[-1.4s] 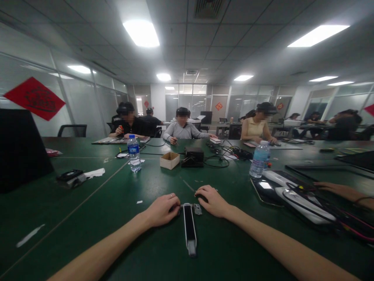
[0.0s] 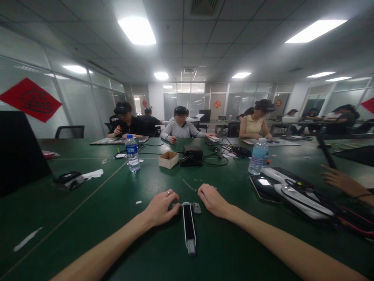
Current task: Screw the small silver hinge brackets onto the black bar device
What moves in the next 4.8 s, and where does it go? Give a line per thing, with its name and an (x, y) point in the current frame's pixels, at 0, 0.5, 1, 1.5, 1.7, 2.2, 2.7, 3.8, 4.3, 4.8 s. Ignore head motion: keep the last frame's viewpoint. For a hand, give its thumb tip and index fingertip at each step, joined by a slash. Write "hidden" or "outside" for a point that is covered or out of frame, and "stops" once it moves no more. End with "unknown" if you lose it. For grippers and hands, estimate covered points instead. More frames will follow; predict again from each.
left hand: (178, 204)/(178, 203) (187, 216)/(185, 208) (182, 208)/(184, 211) (175, 204)/(177, 206) (176, 205)/(178, 208) (175, 204)/(178, 206) (175, 206)/(178, 205) (177, 207)/(178, 205) stops
right hand: (199, 192)/(199, 196) (191, 210)/(192, 213) (193, 210)/(190, 210) (196, 204)/(195, 206) (197, 206)/(195, 206) (197, 205)/(195, 206) (197, 205)/(195, 206) (197, 205)/(195, 206) (197, 205)/(195, 206) (200, 196)/(194, 193)

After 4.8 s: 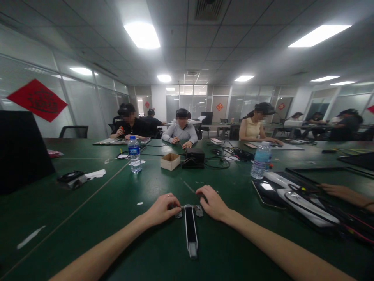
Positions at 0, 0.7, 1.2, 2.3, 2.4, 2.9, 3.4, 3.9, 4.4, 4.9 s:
right hand: (202, 199)/(196, 196) (198, 197)/(195, 198) (200, 209)/(197, 206) stops

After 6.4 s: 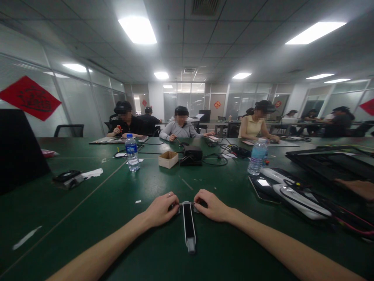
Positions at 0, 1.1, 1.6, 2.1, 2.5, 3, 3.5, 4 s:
left hand: (178, 206)/(178, 208) (177, 206)/(178, 207) (178, 206)/(178, 207) (178, 206)/(178, 207) (178, 206)/(178, 208) (177, 207)/(178, 207) (174, 205)/(176, 204) (189, 215)/(190, 212)
right hand: (196, 206)/(195, 205) (196, 205)/(195, 204) (195, 205)/(195, 204) (195, 204)/(195, 205) (195, 204)/(195, 205) (201, 193)/(199, 191) (213, 190)/(208, 190) (193, 211)/(191, 210)

